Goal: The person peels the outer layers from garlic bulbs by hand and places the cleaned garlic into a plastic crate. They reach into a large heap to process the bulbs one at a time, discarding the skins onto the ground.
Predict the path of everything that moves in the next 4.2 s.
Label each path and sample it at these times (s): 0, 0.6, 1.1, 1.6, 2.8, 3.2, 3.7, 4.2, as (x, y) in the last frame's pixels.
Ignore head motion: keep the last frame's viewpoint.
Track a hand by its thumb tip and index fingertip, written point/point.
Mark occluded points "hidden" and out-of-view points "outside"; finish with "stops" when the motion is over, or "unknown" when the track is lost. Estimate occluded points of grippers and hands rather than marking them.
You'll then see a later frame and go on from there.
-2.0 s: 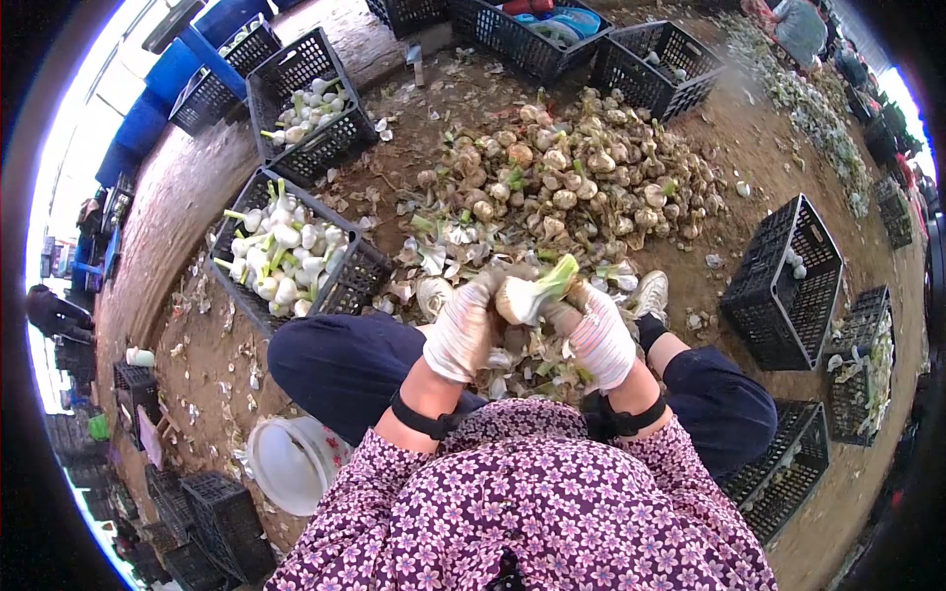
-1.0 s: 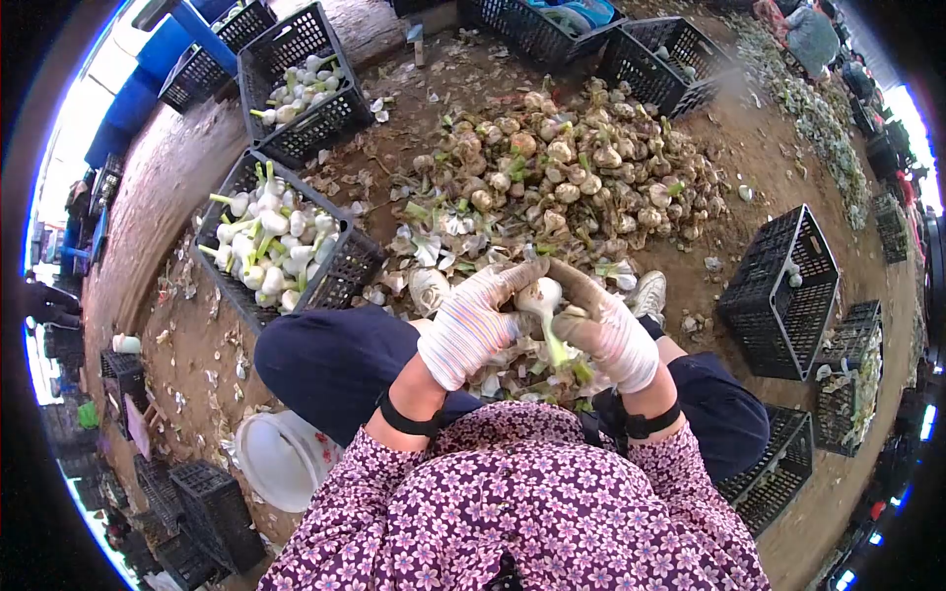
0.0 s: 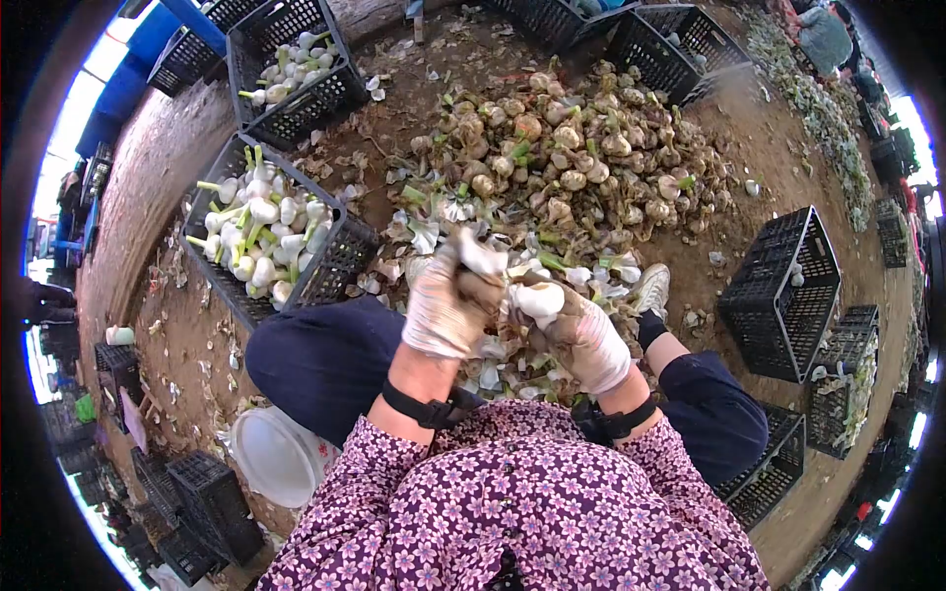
garlic bulb with green stem: (538, 301) (514, 333) (391, 146) hidden hidden hidden hidden hidden
garlic bulb with green stem: hidden hidden hidden (565, 236) (557, 308) (555, 298) (559, 320) (572, 313)
left hand: (449, 237)/(468, 240) (506, 272)/(511, 273) (362, 137)/(390, 135) (522, 248)/(510, 214) (567, 322)/(567, 289) (558, 322)/(547, 267) (569, 369)/(579, 306) (569, 343)/(572, 287)
right hand: (545, 334)/(530, 276) (523, 344)/(502, 306) (594, 239)/(596, 232) (580, 234)/(568, 226) (592, 301)/(584, 279) (581, 338)/(574, 290) (575, 296)/(566, 281) (593, 328)/(578, 285)

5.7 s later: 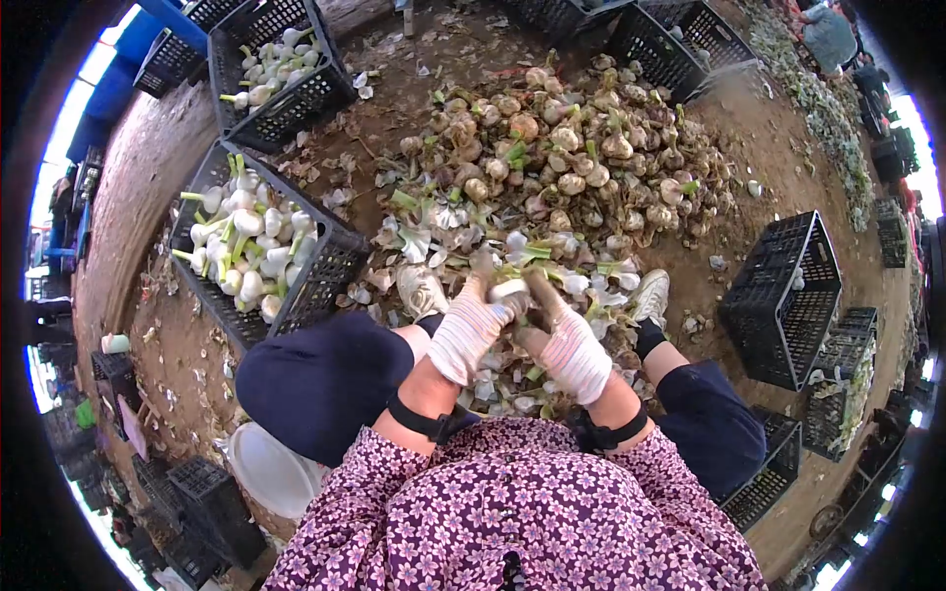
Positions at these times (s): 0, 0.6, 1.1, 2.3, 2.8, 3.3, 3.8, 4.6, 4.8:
garlic bulb with green stem: (510, 293) (300, 18) hidden hidden hidden hidden hidden hidden hidden
garlic bulb with green stem: (559, 220) (559, 220) (499, 242) (531, 298) (531, 333) (528, 346) (546, 337) (531, 311) (535, 309)
left hand: (512, 291)/(499, 263) (354, 122)/(361, 124) (505, 310)/(498, 313) (527, 337)/(519, 261) (563, 380)/(548, 299) (561, 394)/(542, 326) (558, 390)/(557, 322) (508, 309)/(514, 305) (466, 273)/(482, 270)
right hand: (525, 324)/(534, 275) (558, 224)/(554, 215) (505, 244)/(503, 237) (540, 307)/(531, 284) (568, 359)/(548, 330) (572, 350)/(564, 326) (577, 376)/(563, 313) (558, 350)/(543, 293) (541, 343)/(540, 283)

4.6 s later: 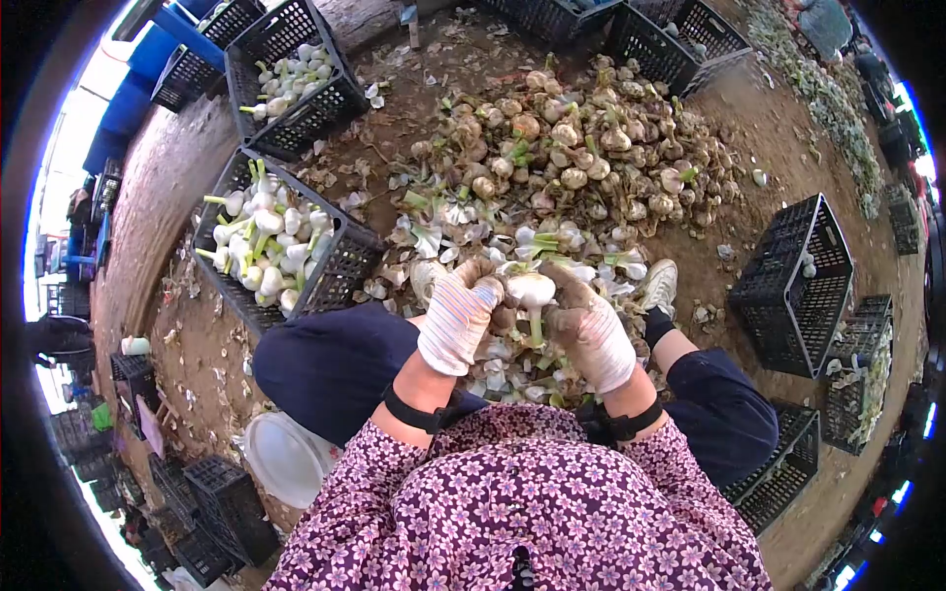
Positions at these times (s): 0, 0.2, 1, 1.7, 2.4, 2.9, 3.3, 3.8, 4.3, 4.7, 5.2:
garlic bulb with green stem: (531, 290) (536, 289) (530, 256) (335, 54) hidden hidden hidden hidden hidden hidden hidden
garlic bulb with green stem: hidden hidden hidden (567, 231) (559, 265) (563, 284) (555, 308) (568, 296) (564, 306) (546, 294) (553, 271)
left hand: (504, 281)/(510, 279) (464, 248)/(479, 247) (470, 229)/(480, 239) (419, 142)/(429, 141) (548, 293)/(557, 241) (576, 304)/(567, 267) (571, 332)/(565, 277) (558, 315)/(559, 271) (541, 306)/(538, 296) (510, 271)/(518, 276) (511, 259)/(501, 235)
right hand: (552, 318)/(539, 268) (538, 315)/(538, 262) (532, 276)/(531, 236) (578, 232)/(570, 221) (576, 263)/(567, 243) (580, 294)/(572, 268) (599, 297)/(587, 275) (582, 313)/(574, 266) (574, 329)/(568, 280) (553, 311)/(549, 266) (547, 294)/(557, 251)

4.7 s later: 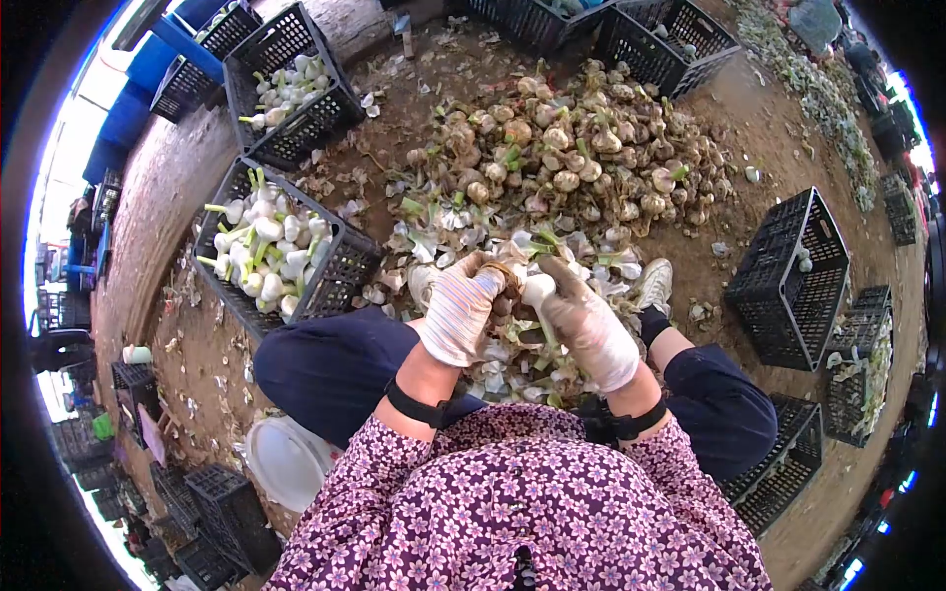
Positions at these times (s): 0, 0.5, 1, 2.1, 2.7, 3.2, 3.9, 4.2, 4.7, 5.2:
garlic bulb with green stem: (538, 291) (544, 270) (325, 52) hidden hidden hidden hidden hidden hidden hidden
garlic bulb with green stem: hidden hidden hidden (539, 268) (543, 309) (541, 312) (532, 312) (545, 303) (543, 307) (536, 298)
left hand: (502, 269)/(510, 274) (503, 258)/(494, 236) (283, 82)/(314, 75) (564, 300)/(543, 236) (575, 352)/(555, 281) (568, 349)/(548, 284) (547, 358)/(537, 273) (534, 328)/(534, 281) (502, 293)/(504, 289) (412, 241)/(425, 243)
right hand: (544, 307)/(541, 264) (539, 291)/(549, 250) (614, 260)/(615, 255) (596, 257)/(595, 220) (574, 319)/(560, 291) (570, 318)/(567, 289) (567, 325)/(559, 269) (557, 328)/(557, 274) (556, 332)/(554, 276) (542, 325)/(528, 282)

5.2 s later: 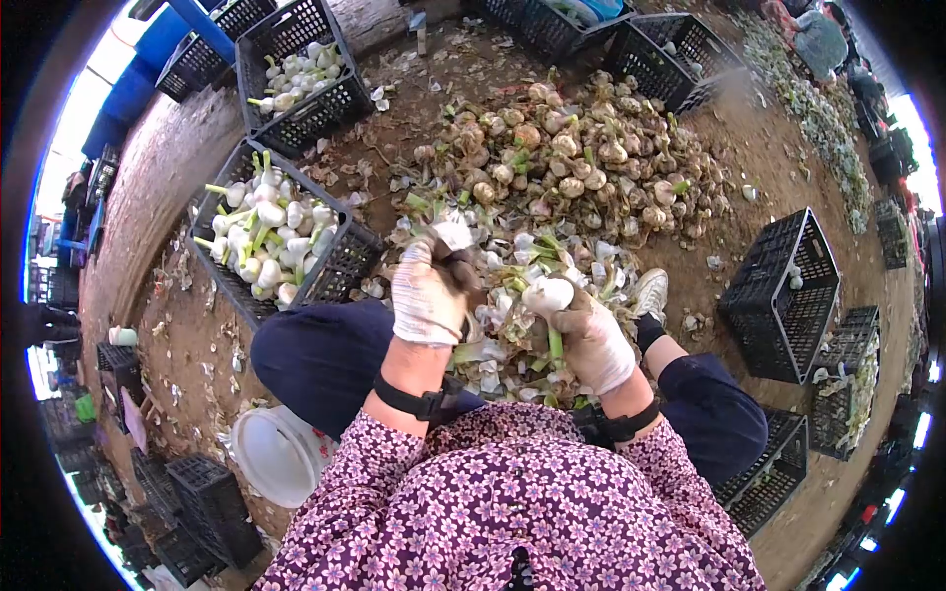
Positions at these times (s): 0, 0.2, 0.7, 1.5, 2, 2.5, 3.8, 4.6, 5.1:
garlic bulb with green stem: hidden hidden hidden hidden (560, 171) (525, 261) (550, 314) (539, 278) (436, 208)
left hand: (428, 232)/(441, 236) (505, 274)/(506, 261) (512, 269)/(512, 274) (475, 244)/(480, 252) (507, 244)/(493, 223) (532, 296)/(522, 232) (568, 352)/(566, 274) (480, 272)/(463, 231) (438, 194)/(439, 193)
right hand: (555, 322)/(540, 280) (555, 309)/(545, 261) (544, 313)/(531, 270) (531, 176)/(540, 164) (559, 173)/(556, 171) (532, 255)/(536, 237) (582, 299)/(584, 275) (557, 308)/(543, 266) (563, 265)/(555, 254)

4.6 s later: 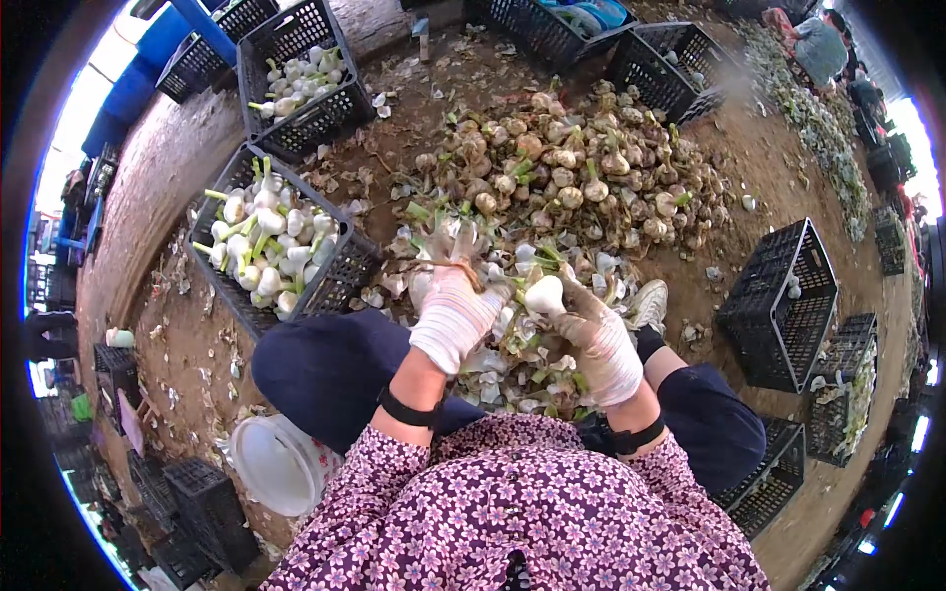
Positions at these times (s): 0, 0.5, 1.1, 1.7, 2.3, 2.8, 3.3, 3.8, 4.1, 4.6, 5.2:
garlic bulb with green stem: (544, 294) (439, 221) hidden hidden hidden hidden hidden hidden hidden hidden hidden
garlic bulb with green stem: hidden hidden hidden (555, 266) (562, 312) (556, 309) (563, 352) (563, 305) (553, 311) (542, 298) (562, 299)
left hand: (484, 286)/(467, 245) (442, 207)/(443, 206) (483, 205)/(487, 214) (552, 294)/(560, 235) (585, 341)/(578, 278) (578, 323)/(559, 273) (574, 362)/(570, 314) (557, 325)/(550, 282) (532, 329)/(523, 322) (520, 306)/(514, 296) (527, 320)/(525, 283)
right hand: (562, 325)/(548, 282) (566, 278)/(557, 267) (571, 206)/(568, 198) (573, 258)/(564, 251) (589, 316)/(573, 293) (585, 313)/(581, 285) (544, 291)/(546, 289) (574, 323)/(567, 273) (562, 332)/(556, 283) (531, 326)/(530, 292) (594, 323)/(554, 304)

